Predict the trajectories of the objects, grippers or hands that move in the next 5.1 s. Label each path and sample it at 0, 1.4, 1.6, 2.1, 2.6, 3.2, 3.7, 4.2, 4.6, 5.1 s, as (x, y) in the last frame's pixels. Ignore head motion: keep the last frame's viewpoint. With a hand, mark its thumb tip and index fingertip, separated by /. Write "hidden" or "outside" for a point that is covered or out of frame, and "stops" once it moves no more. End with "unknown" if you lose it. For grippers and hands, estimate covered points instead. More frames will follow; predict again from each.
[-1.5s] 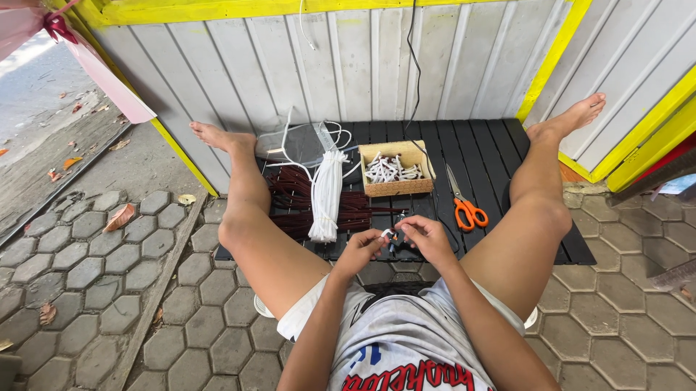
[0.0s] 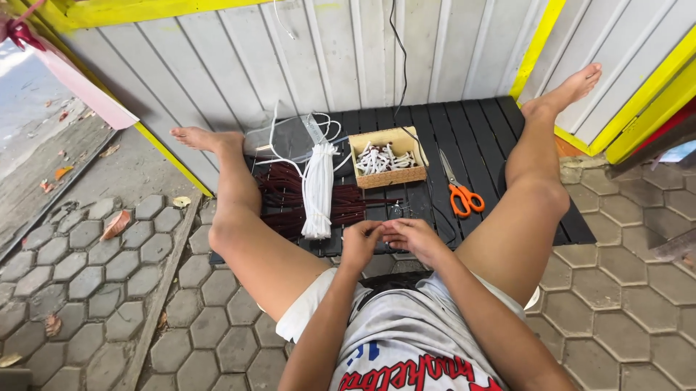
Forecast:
left hand: (383, 227)/(383, 223) (326, 219)/(330, 219) (338, 224)/(344, 218) (366, 229)/(365, 226) (373, 228)/(373, 229) (381, 238)/(381, 240) (370, 234)/(372, 236) (374, 233)/(375, 232) (372, 232)/(374, 233) (373, 236)/(373, 240)
right hand: (390, 222)/(381, 225) (410, 213)/(409, 223) (407, 215)/(403, 211) (406, 212)/(405, 224) (388, 225)/(385, 218) (385, 236)/(384, 234) (375, 241)/(375, 236) (375, 234)/(375, 228) (376, 234)/(372, 230) (375, 242)/(374, 243)

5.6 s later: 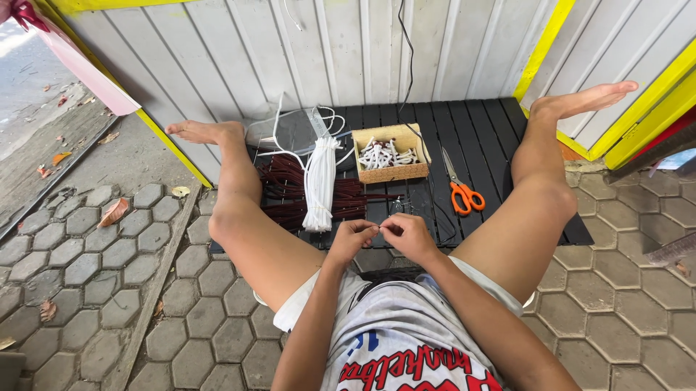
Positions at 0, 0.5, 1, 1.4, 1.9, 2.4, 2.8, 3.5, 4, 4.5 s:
black hot glue gun with orange trigger: hidden hidden hidden (400, 230) (407, 212) (416, 214) (412, 215) (406, 206) stops
left hand: (378, 229)/(378, 226) (376, 227)/(377, 222) (376, 226)/(378, 224) (355, 243)/(357, 243) (361, 229)/(361, 227) (368, 223)/(368, 224) (368, 222)/(367, 224) (383, 235)/(384, 232) (377, 227)/(378, 227) (377, 219)/(379, 219)
right hand: (382, 229)/(380, 231) (384, 226)/(383, 224) (384, 229)/(382, 230) (403, 237)/(408, 217) (408, 222)/(410, 211) (409, 205)/(409, 221) (397, 213)/(400, 233) (388, 224)/(393, 212) (389, 221)/(394, 210) (393, 214)/(392, 210)

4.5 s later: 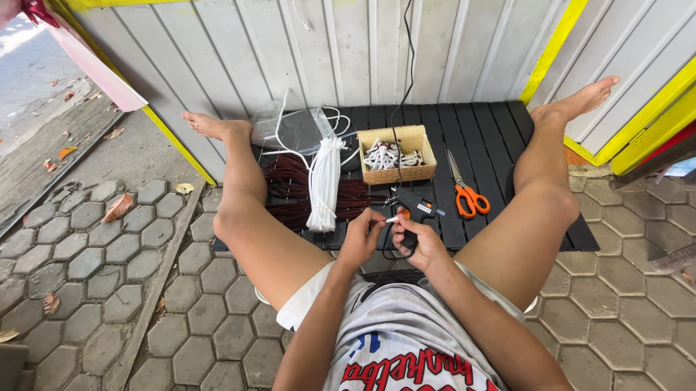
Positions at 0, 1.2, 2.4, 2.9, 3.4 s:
black hot glue gun with orange trigger: (414, 206) (416, 213) (403, 226) (428, 231) (428, 231)
short white pipe cleaner piece: (391, 219) (373, 204) (362, 200) (381, 205) (386, 204)
left hand: (382, 220)/(384, 221) (363, 213)/(364, 212) (357, 210)/(359, 210) (372, 215)/(371, 211) (384, 221)/(381, 217)
right hand: (398, 215)/(398, 212) (397, 224)/(399, 227) (404, 240)/(413, 221) (382, 224)/(378, 217) (380, 218)/(380, 217)

